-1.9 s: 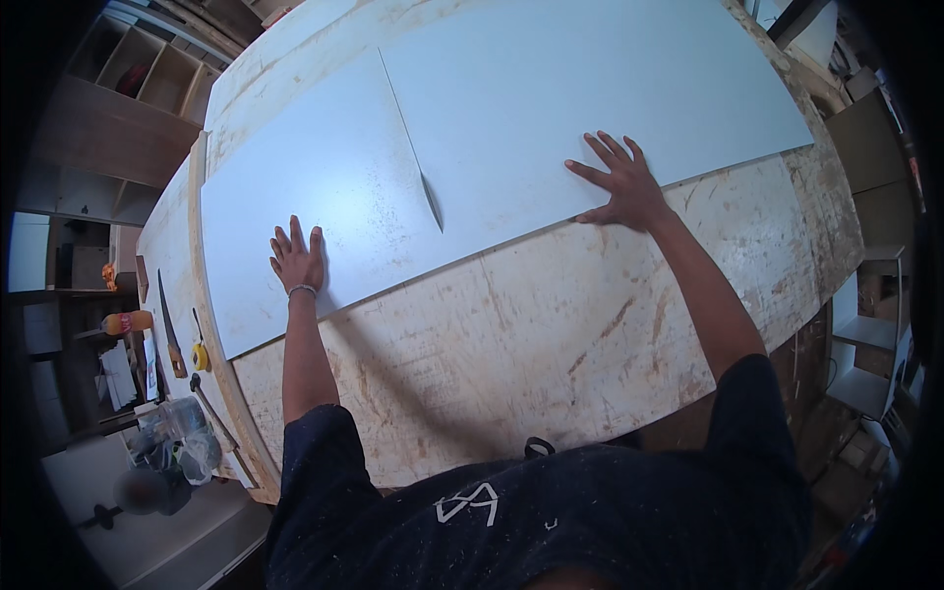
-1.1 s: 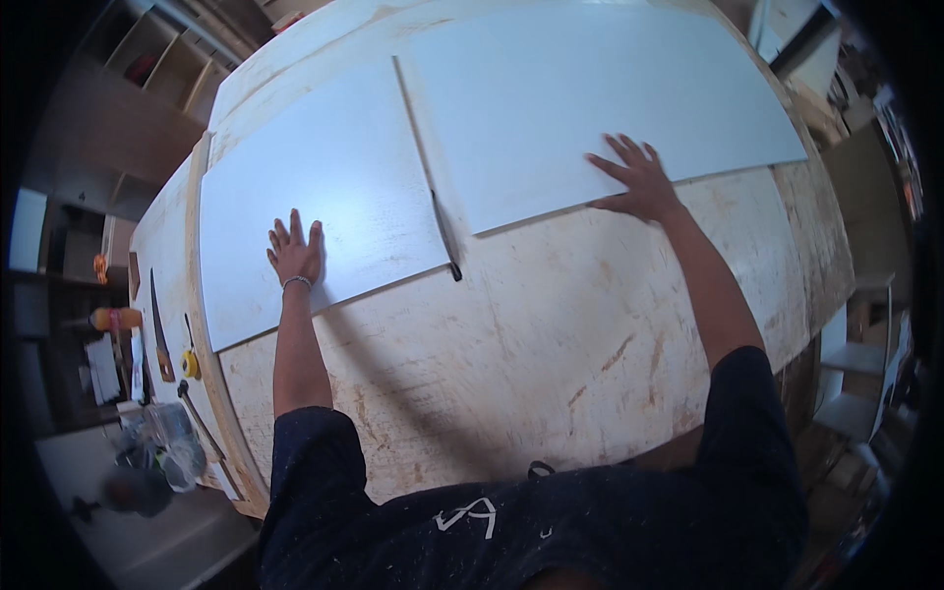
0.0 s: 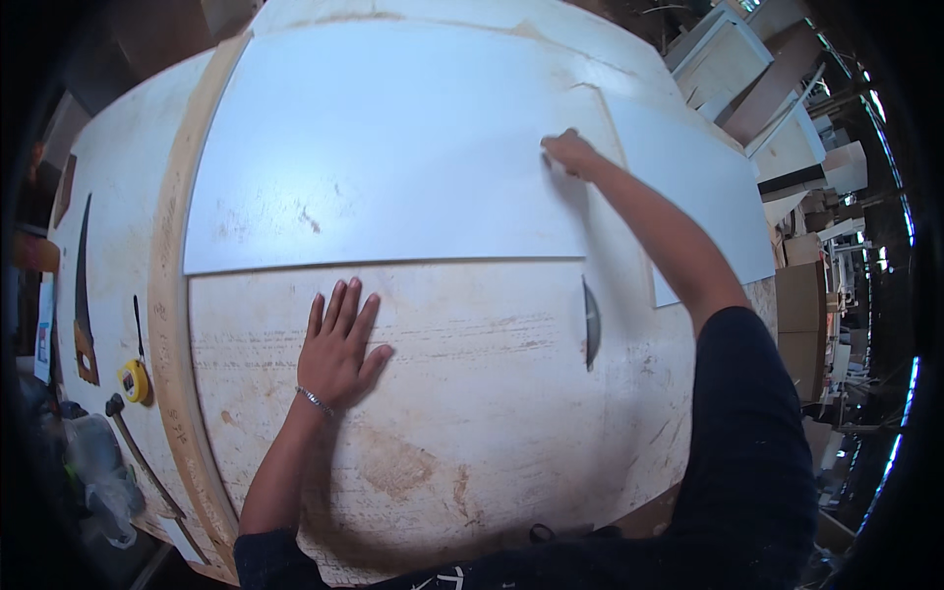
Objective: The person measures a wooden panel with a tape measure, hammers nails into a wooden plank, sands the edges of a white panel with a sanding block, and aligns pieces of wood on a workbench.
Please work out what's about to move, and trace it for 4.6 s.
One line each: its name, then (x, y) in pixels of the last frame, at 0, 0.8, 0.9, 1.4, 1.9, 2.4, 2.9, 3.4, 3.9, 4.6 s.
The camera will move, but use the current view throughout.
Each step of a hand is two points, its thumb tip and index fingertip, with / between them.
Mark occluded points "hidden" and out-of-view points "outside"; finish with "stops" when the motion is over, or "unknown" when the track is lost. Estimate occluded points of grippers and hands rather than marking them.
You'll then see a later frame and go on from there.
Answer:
white laminated cut panel: (391, 140) (493, 115) (519, 179) (395, 554) outside outside outside outside stops
left hand: (393, 334)/(376, 281) (225, 279)/(239, 252) (241, 391)/(249, 346) outside outside outside outside outside outside outside
right hand: (543, 141)/(561, 140) (800, 190)/(763, 133) (816, 387)/(808, 278) (750, 488)/(754, 443) outside outside outside outside outside (573, 587)/(572, 586)

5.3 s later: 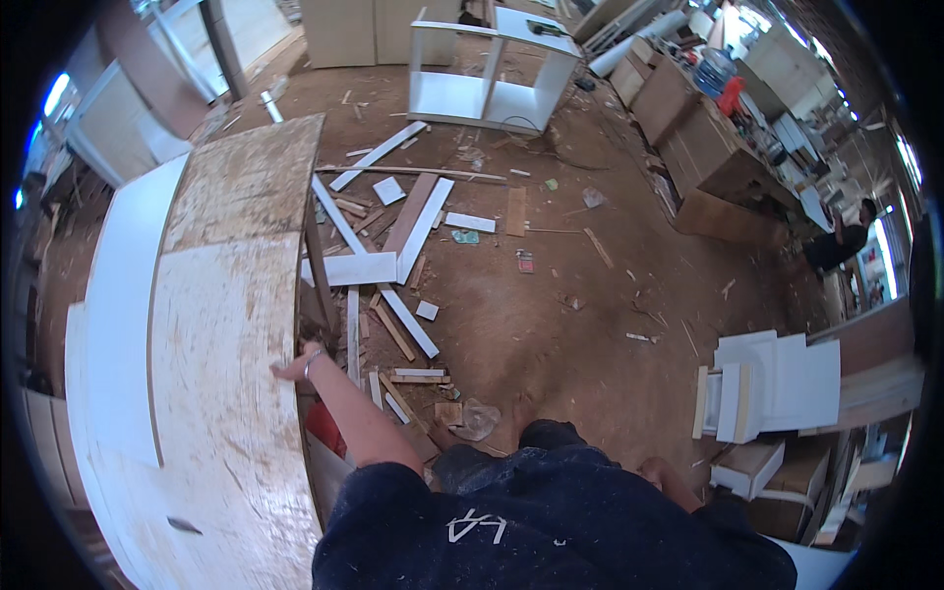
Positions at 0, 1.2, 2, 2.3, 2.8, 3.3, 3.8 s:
green pneumatic nail gun: (546, 28) (546, 28) (533, 24) (539, 19) (607, 49) (532, 67) (318, 171)
white square panel: (531, 29) (531, 29) (529, 17) (531, 17) outside (593, 76) (630, 351)
left hand: (263, 365)/(270, 364) (373, 235)/(383, 249) (509, 44)/(508, 54) (516, 39)/(515, 49) (520, 19)/(512, 24) (620, 160)/(608, 180) (706, 335)/(701, 354)
right hand: (630, 471)/(631, 469) (566, 137)/(562, 140) (537, 35)/(534, 31) (548, 28)/(544, 23) (593, 51)/(593, 52) (540, 77)/(528, 73) (340, 176)/(320, 175)

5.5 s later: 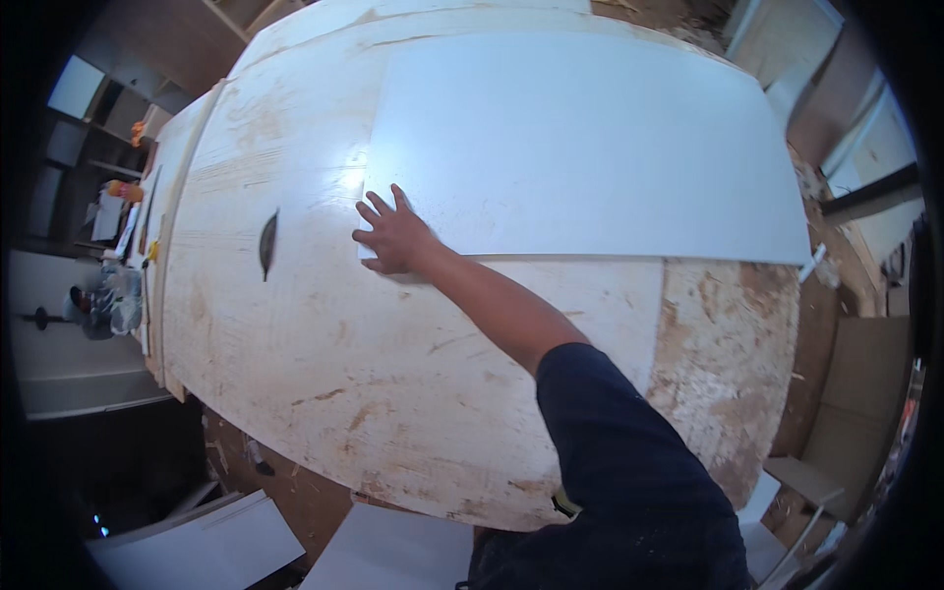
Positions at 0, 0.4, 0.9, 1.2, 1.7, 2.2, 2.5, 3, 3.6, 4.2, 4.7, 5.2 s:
white laminated cut panel: (243, 543) (243, 543) (243, 543) (243, 543) (243, 543) (243, 543) (243, 543) (243, 543) (236, 539) (242, 542) (253, 563) (212, 517)
long white laminated panel: (583, 147) (664, 185) (697, 204) stops
white square panel: (395, 553) (348, 556) (253, 582) (423, 522) (567, 404) (454, 482) stops
white and cream plywood panel: hidden hidden hidden hidden hidden hidden hidden hidden (230, 537) (243, 539) (242, 542) outside
left hand: outside (310, 587)/(306, 587) unknown
right hand: (370, 260)/(363, 232) (610, 367)/(615, 346) (427, 504)/(433, 461) (652, 384)/(651, 376) (741, 313)/(743, 309) (298, 565)/(285, 554) outside/(279, 585) (258, 523)/(258, 516) (325, 584)/(329, 583) (222, 544)/(233, 540) (228, 568)/(235, 567) outside

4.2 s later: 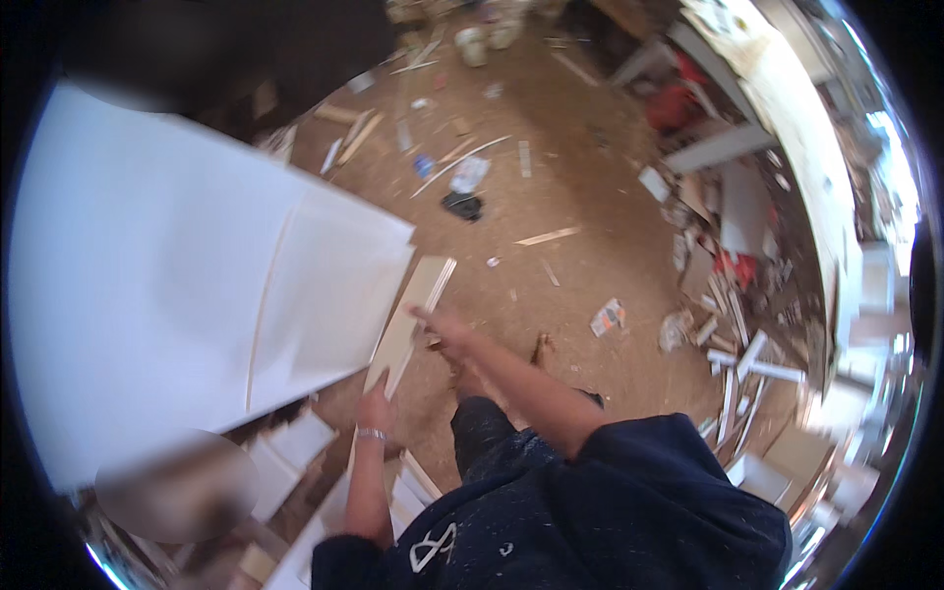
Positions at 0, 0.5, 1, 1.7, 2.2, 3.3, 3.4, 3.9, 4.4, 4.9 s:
white laminated cut panel: (417, 322) (637, 361) (779, 258) (856, 170) (867, 177) (866, 285) (866, 267) (864, 232) (877, 241) (877, 250)
white and cream plywood panel: (406, 317) (665, 315) (873, 381) (866, 167) (887, 151) (881, 200) (881, 204) stops
left hand: (394, 395)/(385, 366) (639, 386)/(671, 357) (834, 380)/(855, 380) (842, 207)/(849, 196) unknown
right hand: (420, 311)/(431, 309) (724, 358)/(708, 360) (862, 435)/(867, 438) (882, 199)/(887, 196) (878, 205)/(887, 199) (860, 285)/(869, 294) (859, 272)/(869, 278) (846, 241)/(860, 245) (912, 233)/(910, 234) (911, 248)/(906, 250)

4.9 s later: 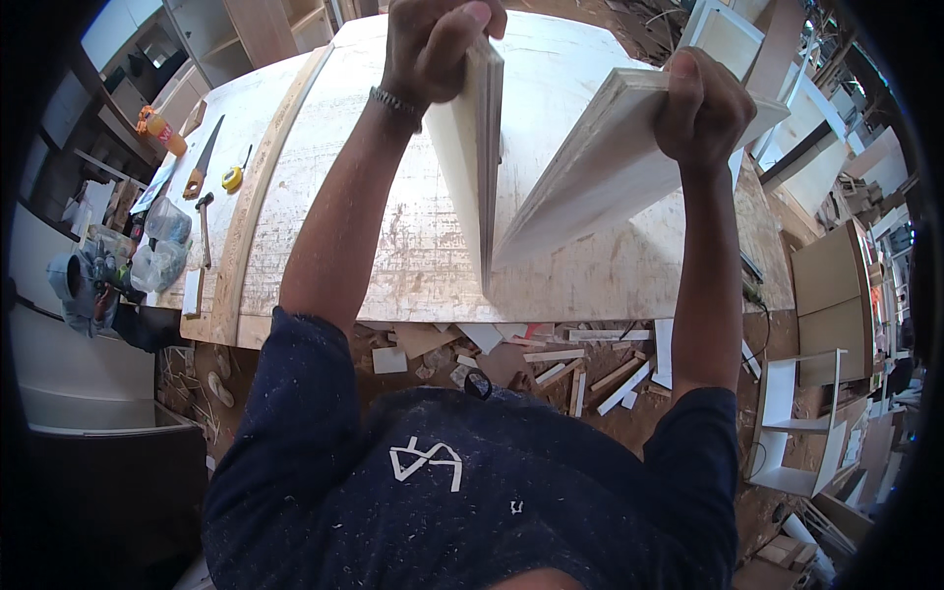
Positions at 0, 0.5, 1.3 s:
white laminated cut panel: (619, 170) (584, 199) (571, 166)
white and cream plywood panel: (469, 155) (472, 159) (457, 133)
left hand: (466, 5)/(479, 32) outside/(486, 16) (534, 126)/(506, 50)
right hand: (680, 52)/(676, 78) (638, 45)/(639, 65) (568, 51)/(586, 51)

